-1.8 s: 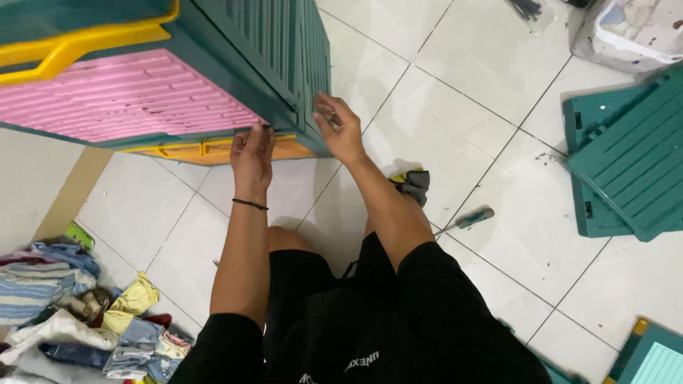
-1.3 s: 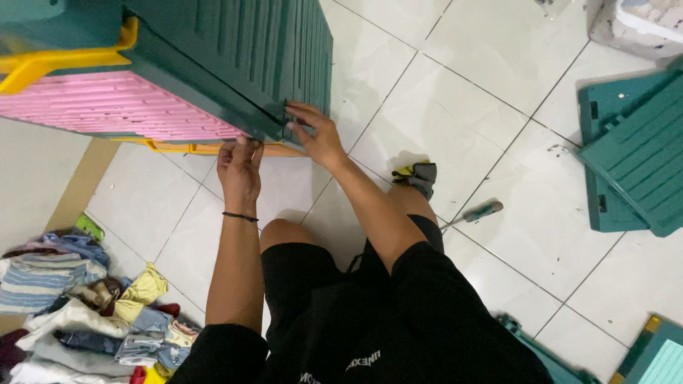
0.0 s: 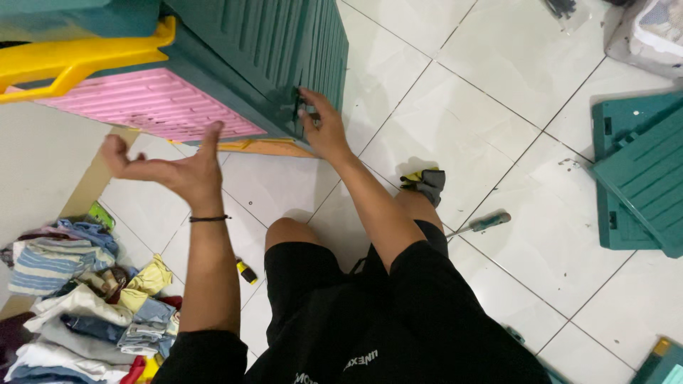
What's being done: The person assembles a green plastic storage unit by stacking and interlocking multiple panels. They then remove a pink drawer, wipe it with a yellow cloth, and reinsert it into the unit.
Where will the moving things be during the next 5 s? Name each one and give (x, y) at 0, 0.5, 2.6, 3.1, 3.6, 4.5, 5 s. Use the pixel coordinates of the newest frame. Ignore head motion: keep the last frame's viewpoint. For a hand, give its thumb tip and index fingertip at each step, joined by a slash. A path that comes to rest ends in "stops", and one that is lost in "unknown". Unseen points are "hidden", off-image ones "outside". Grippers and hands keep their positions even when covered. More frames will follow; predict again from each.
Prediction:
green plastic storage cabinet: (235, 59) (242, 70) (241, 125) (227, 176) (225, 179) (220, 150) (222, 154)
pink and green door panel with yellow handle: (155, 103) (155, 103) hidden hidden (97, 202) (103, 198) (108, 196)
left hand: (207, 126)/(103, 138) (193, 101)/(106, 31) unknown
right hand: (300, 111)/(299, 88) (310, 111)/(314, 84) (337, 165)/(344, 136) (339, 153)/(342, 131) (335, 139)/(343, 116) (340, 145)/(351, 121) (339, 143)/(349, 119)

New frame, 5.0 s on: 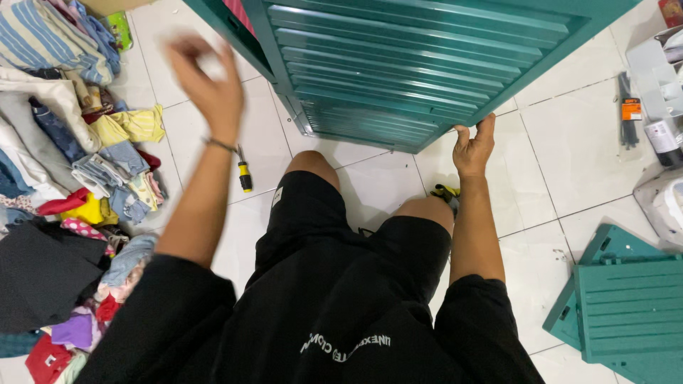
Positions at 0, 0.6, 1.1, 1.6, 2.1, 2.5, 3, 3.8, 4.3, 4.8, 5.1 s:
green plastic storage cabinet: (395, 64) (386, 67) (381, 61) (362, 43) (353, 37) (356, 35) (351, 31) (381, 46) (411, 41) (402, 35) (394, 37)
pink and green door panel with yellow handle: (235, 23) (213, 19) (214, 11) outside (199, 48) stops
left hand: (234, 49)/(197, 39) (296, 100)/(270, 82) (289, 88)/(276, 72) (290, 98)/(270, 85) (383, 134)/(381, 109) (424, 102)/(406, 101) (385, 109)/(357, 99) (285, 89)/(276, 79) (291, 86)/(277, 82) (289, 90)/(285, 80) (288, 89)/(286, 77)
right hand: (455, 123)/(473, 109) (449, 121)/(467, 103) (450, 115)/(466, 102) (454, 112)/(468, 101) (450, 107)/(464, 99) (452, 106)/(466, 97) (449, 103)/(464, 97) (468, 94)/(482, 79) (477, 90)/(498, 75) (318, 337)/(317, 339) (317, 323)/(322, 325)

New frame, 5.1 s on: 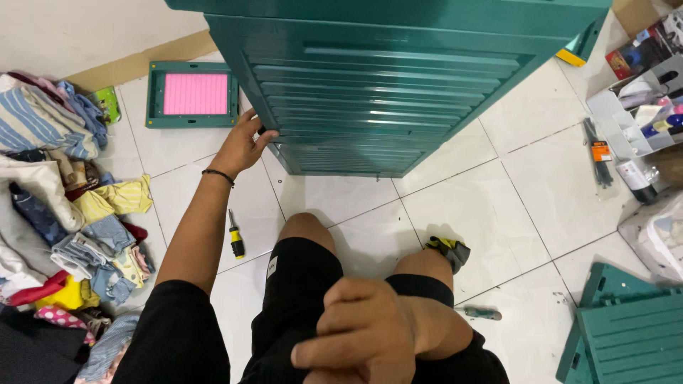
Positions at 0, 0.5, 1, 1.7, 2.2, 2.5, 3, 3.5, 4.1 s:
green plastic storage cabinet: (374, 85) (392, 82) (409, 104) (459, 85) stops
pink and green door panel with yellow handle: (195, 94) (195, 94) (195, 94) (195, 94) (174, 96) (183, 89) (129, 86) (261, 171) (402, 217)
left hand: (276, 136)/(275, 126) (305, 146)/(294, 137) (415, 207)/(397, 185) (236, 180)/(222, 167) (225, 122)/(218, 107) (224, 122)/(222, 115) (191, 156)/(172, 138) (190, 248)/(174, 233) (276, 227)/(285, 201)
right hand: (307, 366)/(312, 368) (394, 90)/(399, 53) (539, 138)/(560, 81) (401, 269)/(428, 255) (371, 207)/(378, 189) (373, 203)/(378, 187) (364, 220)/(367, 208) (364, 245)/(371, 222) (434, 282)/(444, 262)

